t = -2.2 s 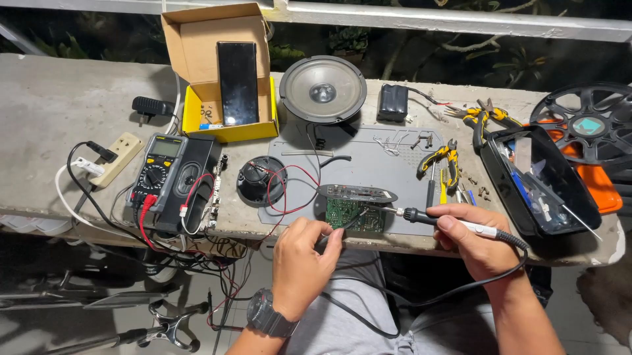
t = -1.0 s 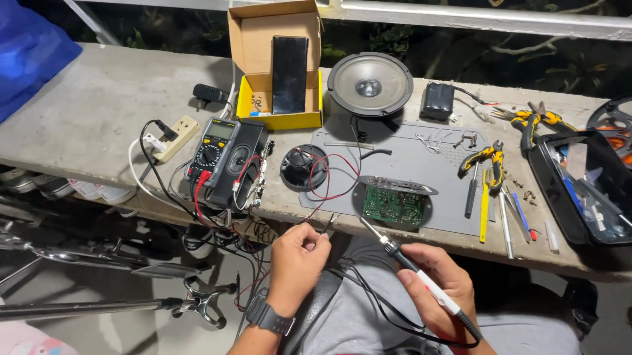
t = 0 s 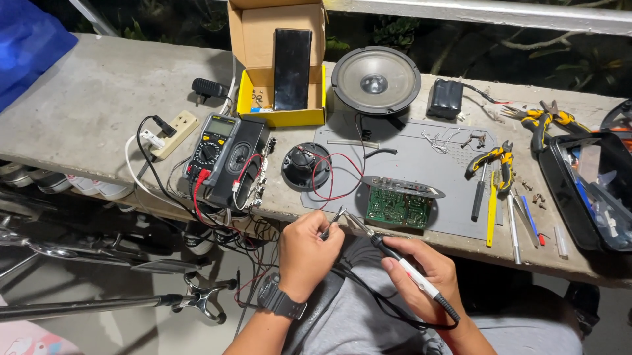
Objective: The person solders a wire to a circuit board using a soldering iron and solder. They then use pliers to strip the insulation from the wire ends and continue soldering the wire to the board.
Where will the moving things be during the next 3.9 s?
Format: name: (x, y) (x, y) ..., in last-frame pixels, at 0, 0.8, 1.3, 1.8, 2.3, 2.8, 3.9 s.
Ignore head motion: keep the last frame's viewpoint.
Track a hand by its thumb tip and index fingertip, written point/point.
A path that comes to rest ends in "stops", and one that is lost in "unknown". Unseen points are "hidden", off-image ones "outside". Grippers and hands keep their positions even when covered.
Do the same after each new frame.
white and black soldering iron: (401, 262) (403, 258) (400, 261) (400, 263) (488, 227) (513, 239) (489, 271)
black cable with stripped wire ends: (328, 230) (328, 231) (324, 232) (323, 234) (335, 238) (341, 237) (370, 231)
left hand: (332, 228)/(315, 242) (330, 227)/(319, 242) (325, 228)/(315, 244) (327, 232)/(315, 249) (337, 235)/(325, 253) (345, 235)/(333, 252) (372, 238)/(369, 244)
right hand: (387, 262)/(386, 243) (388, 256)/(386, 239) (387, 258)/(386, 238) (385, 263)/(387, 242) (474, 217)/(479, 205) (508, 219)/(501, 216) (469, 273)/(475, 257)

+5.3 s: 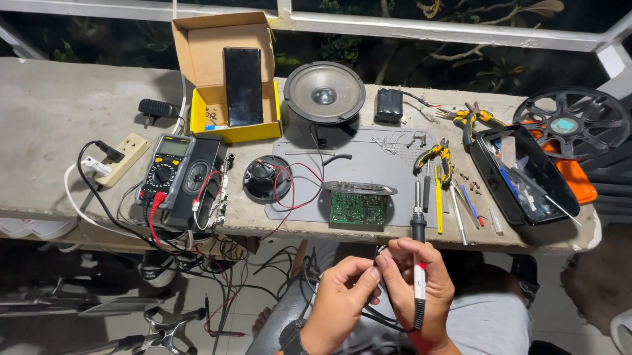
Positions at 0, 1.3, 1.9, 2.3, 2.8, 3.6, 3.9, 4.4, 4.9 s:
white and black soldering iron: (419, 251) (365, 271) (457, 264) (494, 278) (491, 275) (491, 280) (486, 269) (483, 268) (480, 263)
black cable with stripped wire ends: (376, 259) (345, 269) (354, 254) (386, 250) (404, 240) (409, 237) (411, 236) (409, 236) (405, 235)
left hand: (379, 271)/(383, 275) (339, 257)/(372, 255) (355, 261)/(347, 256) (383, 256)/(382, 257) (401, 248)/(390, 258) (406, 244)/(394, 254) (407, 243)/(397, 252) (407, 243)/(395, 251) (397, 244)/(390, 250)
right hand: (382, 260)/(399, 245) (357, 289)/(348, 267) (453, 269)/(470, 244) (482, 275)/(490, 264) (477, 271)/(474, 257) (478, 278)/(475, 262) (472, 266)/(469, 251) (471, 263)/(465, 251) (475, 253)/(462, 248)

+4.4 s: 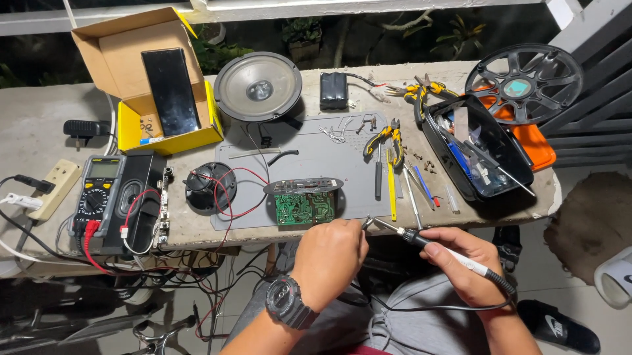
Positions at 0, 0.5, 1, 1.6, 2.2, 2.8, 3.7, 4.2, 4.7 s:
white and black soldering iron: (440, 250) (441, 244) (440, 243) (448, 244) (438, 250) (435, 251) (451, 249) (455, 249) (443, 253)
left hand: (361, 235)/(350, 245) (352, 236)/(346, 244) (353, 236)/(345, 246) (354, 231)/(345, 240) (351, 230)/(342, 240) (351, 230)/(342, 241) (351, 233)/(342, 243) (360, 231)/(349, 246) (347, 230)/(353, 250)
right hand: (429, 247)/(423, 235) (434, 235)/(423, 230) (433, 234)/(422, 230) (442, 237)/(432, 230) (430, 241)/(420, 233) (428, 243)/(418, 236) (446, 235)/(430, 231) (454, 238)/(439, 232) (434, 244)/(422, 238)

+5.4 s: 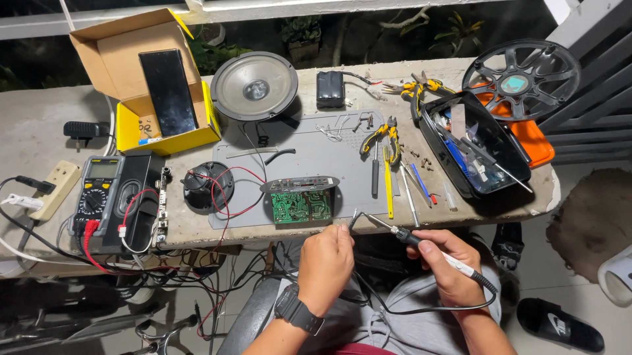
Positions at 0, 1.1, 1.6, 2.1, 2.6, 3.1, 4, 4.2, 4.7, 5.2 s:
white and black soldering iron: (431, 250) (442, 248) (433, 249) (422, 243) (422, 238) (433, 230) (331, 232) (250, 260) (218, 273) (226, 269)
black cable with stripped wire ends: (351, 226) (347, 225) (347, 223) (347, 224) (347, 224) (347, 225) (210, 239) (222, 241) (237, 283) (263, 253)
left hand: (343, 227)/(347, 249) (338, 225)/(339, 248) (339, 225)/(329, 253) (339, 225)/(328, 253) (339, 226)/(327, 253) (339, 227)/(325, 253) (210, 251)/(230, 252) (221, 257)/(219, 239) (237, 266)/(258, 268) (234, 266)/(251, 286)
right hand: (422, 243)/(414, 234) (435, 238)/(425, 232) (424, 241)/(415, 233) (413, 237)/(406, 228) (410, 231)/(404, 225) (425, 218)/(415, 216) (328, 268)/(334, 211) (263, 291)/(271, 251) (240, 291)/(227, 274) (268, 267)/(261, 263)

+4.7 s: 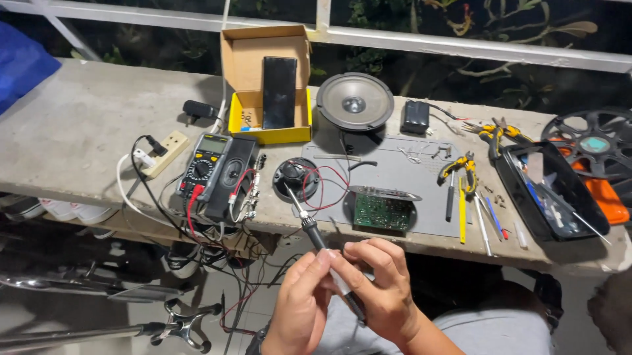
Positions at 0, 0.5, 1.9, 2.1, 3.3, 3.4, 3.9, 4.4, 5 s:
white and black soldering iron: (324, 251) (332, 249) (98, 154) (104, 151) (111, 153) stops
black cable with stripped wire ends: (331, 266) (352, 246) hidden hidden (438, 245) (442, 247) (421, 258) (408, 259) (407, 262)
left hand: (327, 252)/(342, 259) (332, 250)/(341, 272) (96, 167)/(95, 156) (101, 165)/(96, 153) unknown
right hand: (340, 272)/(333, 254) (355, 260)/(348, 255) (343, 210)/(337, 202) (358, 210)/(352, 204) (439, 256)/(438, 241) (445, 258)/(441, 249) (420, 265)/(425, 275) (412, 269)/(406, 264) (409, 269)/(408, 273)

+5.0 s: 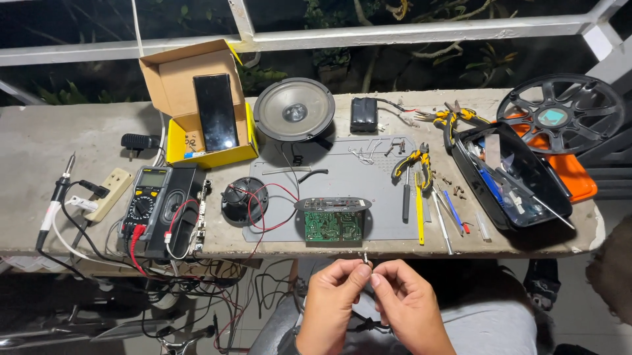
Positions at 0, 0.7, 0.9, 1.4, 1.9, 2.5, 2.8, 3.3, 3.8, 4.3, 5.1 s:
black cable with stripped wire ends: (369, 271) (360, 269) (359, 272) (355, 269) (357, 274) (359, 282) (358, 278) (355, 285) (361, 274) (374, 268) (383, 264)
slim silver craft knife: (442, 225) (442, 225) (442, 225) (442, 225) (442, 225) (442, 225) (442, 225) (442, 225) (442, 225) (442, 225) (424, 270)
left hand: (369, 269)/(370, 267) (358, 271)/(353, 263) (359, 273)/(353, 267) (357, 271)/(353, 267) (358, 274)/(354, 269) (360, 280)/(357, 278) (359, 278)/(354, 271) (357, 278)/(352, 280) (362, 280)/(362, 278) (376, 272)/(378, 275) (386, 274)/(397, 270)
right hand: (372, 279)/(372, 282) (362, 277)/(361, 277) (360, 278)/(360, 280) (358, 275)/(355, 272) (359, 270)/(357, 271) (360, 272)/(362, 276) (361, 270)/(361, 274) (357, 277)/(359, 282) (374, 269)/(368, 269) (447, 233)/(447, 222) (425, 287)/(420, 264)

